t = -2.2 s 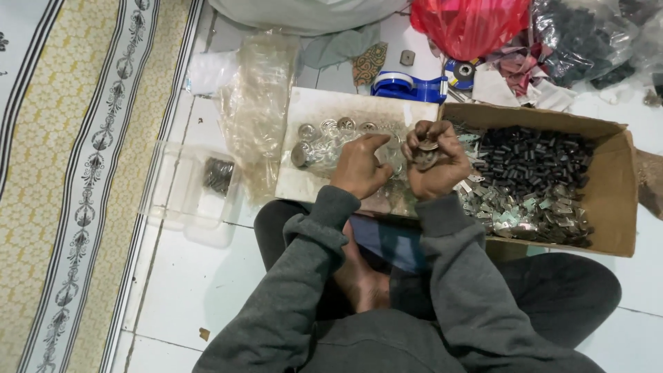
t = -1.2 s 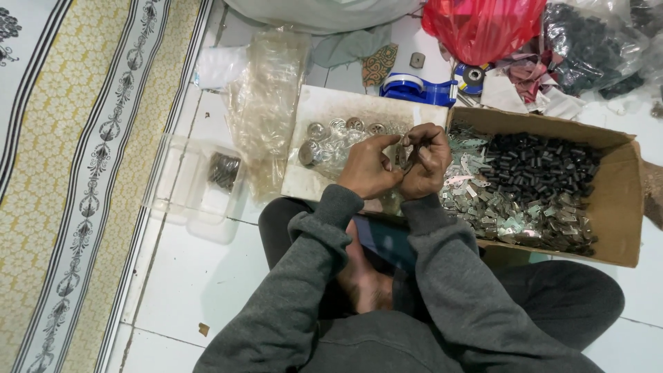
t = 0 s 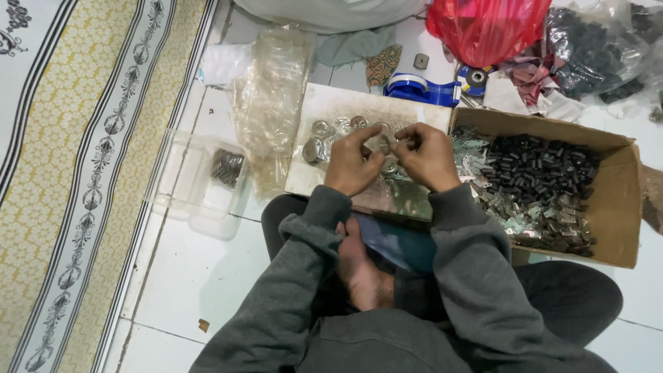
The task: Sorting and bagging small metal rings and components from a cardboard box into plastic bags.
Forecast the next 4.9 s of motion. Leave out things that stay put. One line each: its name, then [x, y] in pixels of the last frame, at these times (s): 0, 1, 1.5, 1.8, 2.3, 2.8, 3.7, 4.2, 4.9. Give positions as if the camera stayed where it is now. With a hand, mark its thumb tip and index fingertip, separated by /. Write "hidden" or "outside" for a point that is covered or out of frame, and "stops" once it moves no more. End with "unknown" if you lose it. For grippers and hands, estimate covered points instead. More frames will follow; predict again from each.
clear plastic bag of metal rings: [331, 150] [332, 132] [355, 139] [328, 145] [345, 146] [347, 146] [359, 141] [359, 141] [343, 137]
handful of metal rings: hidden hidden hidden [396, 130] [437, 143] [422, 154] [426, 145] hidden hidden
left hand: [377, 153]/[380, 127] [319, 132]/[327, 102] [357, 145]/[364, 116] [375, 151]/[383, 124] [402, 161]/[412, 136] [404, 162]/[413, 139] [416, 159]/[421, 130] [422, 162]/[424, 132] [390, 148]/[394, 115]
right hand: [402, 147]/[398, 138] [342, 155]/[345, 141] [350, 152]/[361, 139] [405, 129]/[403, 110] [443, 148]/[450, 125] [411, 156]/[419, 141] [428, 148]/[434, 138] [433, 150]/[442, 122] [376, 162]/[389, 142]

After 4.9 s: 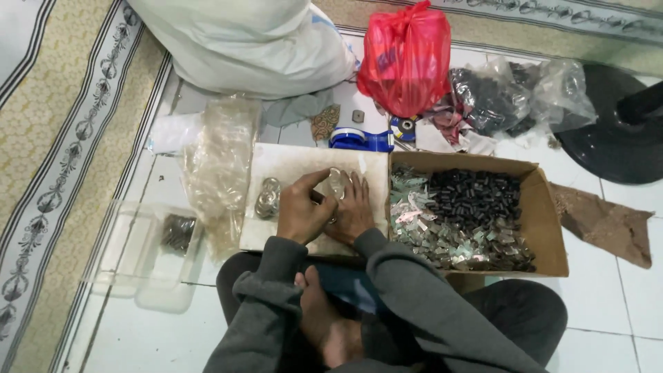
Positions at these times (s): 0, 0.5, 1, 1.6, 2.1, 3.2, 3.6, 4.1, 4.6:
clear plastic bag of metal rings: [285, 195] [282, 196] [283, 199] [283, 202] [283, 202] [286, 202] [284, 203] [284, 203] [270, 191]
handful of metal rings: hidden hidden [362, 184] [365, 195] [371, 191] [342, 200] hidden hidden hidden
left hand: [328, 201]/[328, 172] [327, 200]/[328, 173] [334, 209]/[336, 182] [339, 209]/[340, 183] [337, 208]/[339, 181] [338, 213]/[335, 176] [340, 212]/[328, 186] [330, 207]/[338, 202] [265, 193]/[269, 177]
right hand: [321, 217]/[330, 197] [341, 196]/[335, 187] [358, 173]/[363, 162] [374, 168]/[366, 165] [387, 160]/[385, 169] [373, 190]/[355, 196] [375, 192]/[352, 196] [347, 196]/[354, 178] [329, 190]/[334, 172]

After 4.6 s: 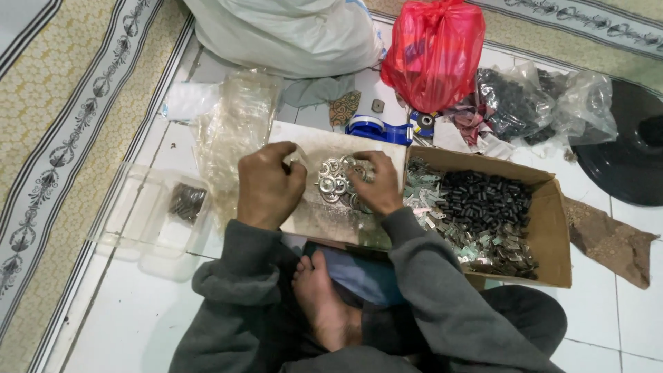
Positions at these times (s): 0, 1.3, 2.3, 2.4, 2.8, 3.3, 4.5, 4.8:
clear plastic bag of metal rings: [295, 166] [291, 176] [304, 181] stops
handful of metal rings: hidden hidden [386, 171] [387, 173] [390, 177] [399, 191] [378, 178] [374, 180]
left hand: [291, 167]/[295, 151] [338, 181]/[340, 166] [357, 184]/[365, 170] [358, 183]/[366, 169] [359, 189]/[365, 171] stops
right hand: [348, 173]/[354, 155] [338, 190]/[342, 176] [398, 158]/[394, 155] [392, 158]/[390, 154] [372, 179]/[372, 173] [398, 168]/[391, 159] [367, 176]/[372, 165] [369, 179]/[373, 168]

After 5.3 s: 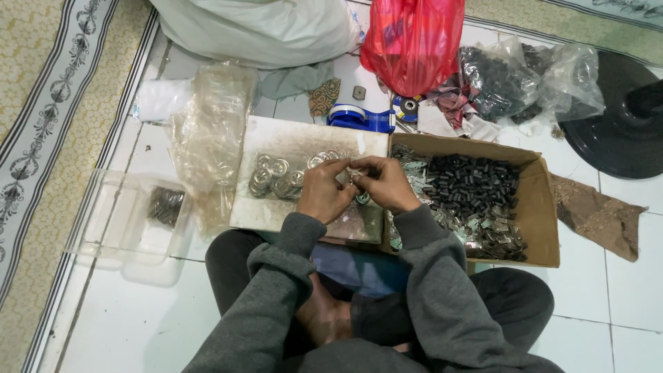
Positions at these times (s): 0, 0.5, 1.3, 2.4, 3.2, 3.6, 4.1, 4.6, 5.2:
clear plastic bag of metal rings: [288, 179] [288, 180] [288, 179] [273, 176] [289, 180] stops
handful of metal rings: hidden hidden hidden [353, 187] [364, 174] [363, 174] [361, 173] stops
left hand: [345, 185]/[349, 161] [345, 185]/[349, 162] [348, 187]/[348, 161] [329, 177]/[328, 151] [349, 188]/[351, 164] [347, 187]/[348, 160] [348, 188]/[350, 160] [347, 188]/[346, 162] [346, 188]/[345, 163]
right hand: [357, 180]/[353, 167] [351, 181]/[350, 165] [399, 162]/[373, 162] [353, 198]/[359, 179] [359, 181]/[362, 165] [360, 178]/[360, 163] [359, 181]/[355, 163] [355, 180]/[351, 164] [353, 174]/[358, 157]

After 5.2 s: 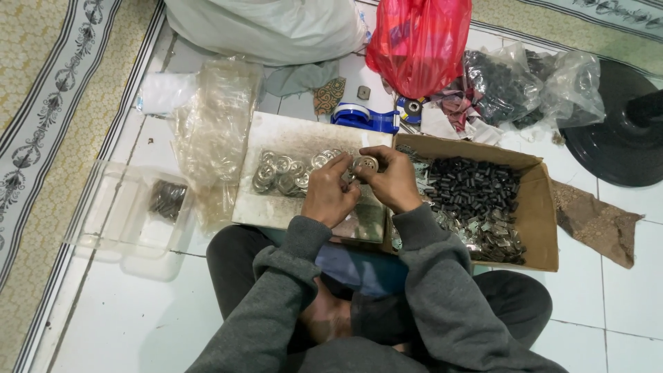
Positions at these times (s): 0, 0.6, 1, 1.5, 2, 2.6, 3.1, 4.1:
clear plastic bag of metal rings: [290, 174] [290, 174] [290, 175] [289, 175] [289, 175] [275, 160] [250, 153] [293, 175]
handful of metal rings: [364, 166] [362, 170] [358, 171] [353, 174] hidden hidden hidden hidden
left hand: [350, 184]/[349, 159] [348, 185]/[348, 158] [349, 186]/[349, 159] [348, 186]/[349, 159] [346, 185]/[347, 158] [255, 141]/[270, 124] [221, 137]/[223, 116] [353, 174]/[356, 157]
right hand: [357, 171]/[362, 154] [359, 175]/[359, 159] [357, 170]/[363, 158] [358, 169]/[360, 162] [361, 166]/[357, 156] [291, 133]/[292, 128] [304, 111]/[305, 104] [368, 154]/[365, 145]

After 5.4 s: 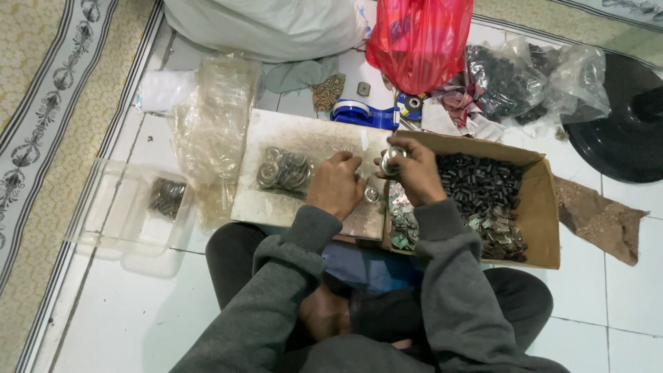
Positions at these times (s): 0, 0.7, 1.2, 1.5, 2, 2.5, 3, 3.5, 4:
clear plastic bag of metal rings: [292, 172] [295, 171] [295, 172] [295, 172] [295, 172] [306, 161] [284, 175] [288, 174] [290, 174]
handful of metal rings: [392, 160] [376, 167] [366, 171] [362, 173] hidden hidden hidden hidden hidden
handful of metal rings: hidden hidden hidden hidden hidden [349, 181] [364, 183] [372, 174] [387, 161]
left hand: [355, 176]/[359, 161] [360, 181]/[361, 154] [360, 182]/[359, 155] [360, 183]/[359, 156] [358, 183]/[357, 152] [309, 160]/[301, 134] [342, 180]/[342, 149] [346, 186]/[347, 156] [351, 188]/[352, 158]
right hand: [390, 161]/[391, 138] [367, 168]/[388, 155] [366, 173]/[367, 162] [364, 175]/[369, 163] [370, 175]/[368, 142] [344, 198]/[363, 167] [357, 189]/[362, 177] [370, 174]/[374, 169] [391, 162]/[394, 160]

